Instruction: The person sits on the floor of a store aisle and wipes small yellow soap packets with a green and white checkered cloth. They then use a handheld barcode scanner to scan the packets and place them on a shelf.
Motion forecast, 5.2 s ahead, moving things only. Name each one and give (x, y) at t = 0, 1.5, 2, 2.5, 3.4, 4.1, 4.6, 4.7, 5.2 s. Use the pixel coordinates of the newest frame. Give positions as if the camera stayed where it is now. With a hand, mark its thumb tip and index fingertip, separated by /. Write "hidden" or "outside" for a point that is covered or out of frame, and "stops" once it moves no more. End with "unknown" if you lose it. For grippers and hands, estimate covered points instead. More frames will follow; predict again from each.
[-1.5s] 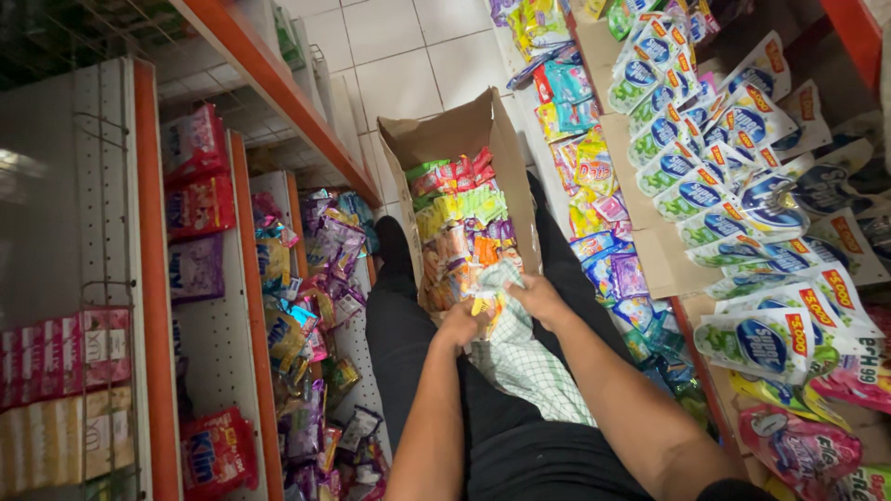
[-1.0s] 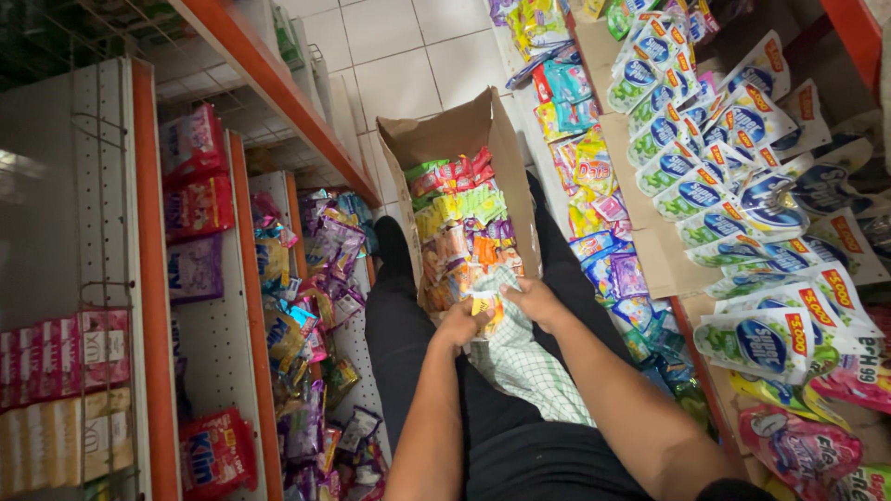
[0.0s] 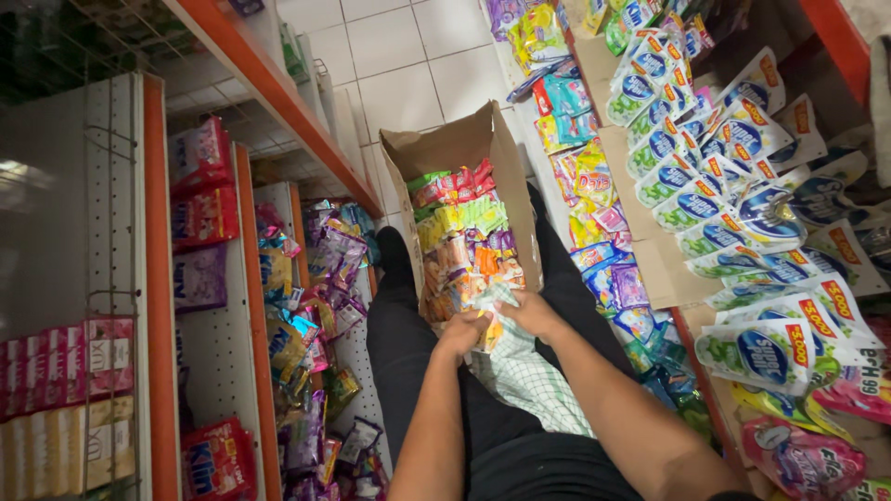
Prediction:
left hand: (491, 316)/(492, 324) (502, 336)/(499, 331) (503, 333)/(498, 332) (501, 331)/(496, 332) (501, 328)/(498, 329) (499, 325)/(496, 327) (503, 328)/(498, 330) (503, 328)/(498, 328) (497, 334)/(493, 324)
right hand: (496, 305)/(495, 307) (498, 307)/(498, 306) (499, 300)/(509, 307) (500, 301)/(499, 304) (503, 302)/(501, 303) (506, 305)/(509, 303) (511, 306)/(514, 306) (508, 309)/(509, 304) (499, 309)/(496, 308)

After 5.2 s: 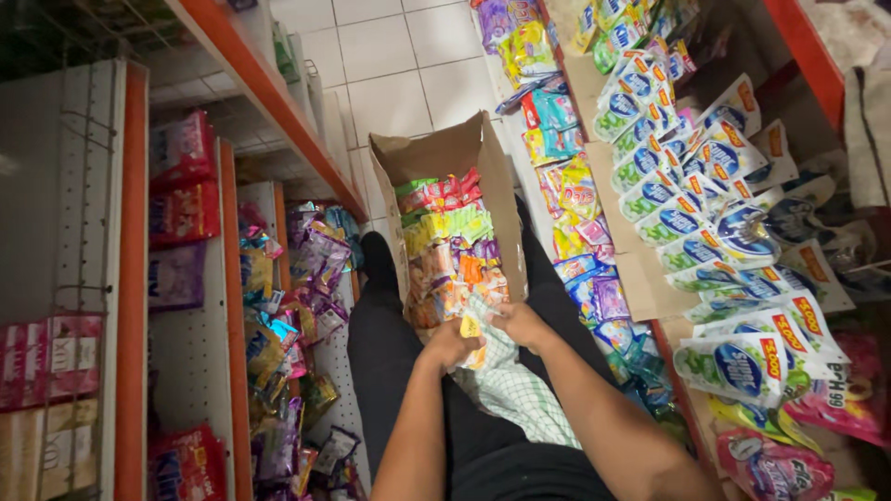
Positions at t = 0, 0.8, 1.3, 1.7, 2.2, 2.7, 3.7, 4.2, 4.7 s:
small yellow soap packet: (472, 338) (465, 342) (463, 336) (461, 321) (466, 318) (492, 363) (464, 322) (471, 334) (471, 331)
left hand: (483, 342)/(479, 332) (476, 346)/(472, 333) (476, 342)/(469, 327) (463, 316)/(468, 306) (465, 315)/(475, 306) (494, 362)/(503, 350) (470, 317)/(471, 312) (478, 328)/(477, 325) (475, 327)/(475, 323)
right hand: (486, 317)/(483, 317) (478, 321)/(496, 332) (480, 319)/(479, 320) (489, 313)/(484, 302) (483, 331)/(476, 332) (499, 295)/(490, 290) (491, 306)/(484, 301) (482, 311)/(491, 321) (489, 307)/(484, 313)

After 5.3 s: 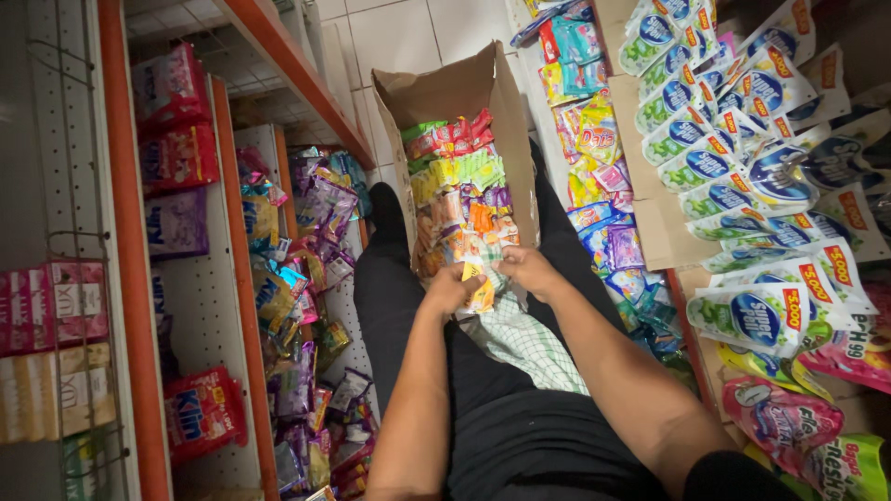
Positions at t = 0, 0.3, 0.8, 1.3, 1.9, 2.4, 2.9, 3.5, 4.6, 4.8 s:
left hand: (485, 278)/(486, 275) (487, 281)/(487, 278) (490, 288)/(486, 277) (494, 292)/(491, 279) (492, 299)/(480, 285) (480, 289)/(476, 279) (487, 284)/(486, 275) (495, 272)/(493, 261) (488, 277)/(489, 270) (487, 278)/(487, 267)

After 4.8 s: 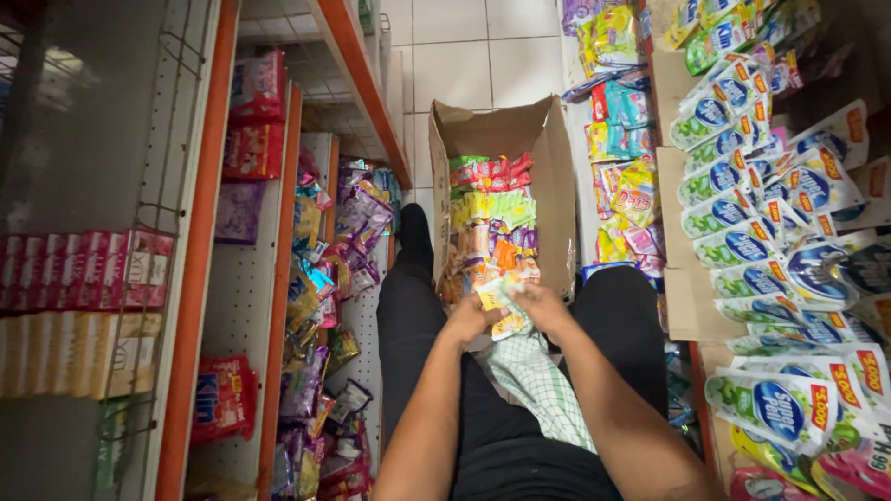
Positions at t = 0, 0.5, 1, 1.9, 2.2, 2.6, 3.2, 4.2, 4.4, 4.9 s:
small yellow soap packet: (503, 306) (497, 298) (498, 299) (495, 286) (497, 287) (506, 302) (509, 323) (501, 297) (511, 306) (519, 317)
left hand: (505, 314)/(507, 304) (503, 308)/(504, 296) (500, 306)/(500, 294) (496, 291)/(496, 279) (498, 294)/(497, 282) (505, 315)/(504, 298) (513, 319)/(511, 316) (500, 293)/(501, 284) (509, 306)/(509, 295) (516, 314)/(515, 319)
right hand: (511, 293)/(509, 296) (508, 296)/(508, 299) (514, 290)/(511, 296) (521, 289)/(511, 288) (526, 279)/(515, 281) (528, 276)/(518, 284) (510, 292)/(514, 293) (509, 294)/(513, 305) (517, 284)/(516, 289) (520, 284)/(521, 284)

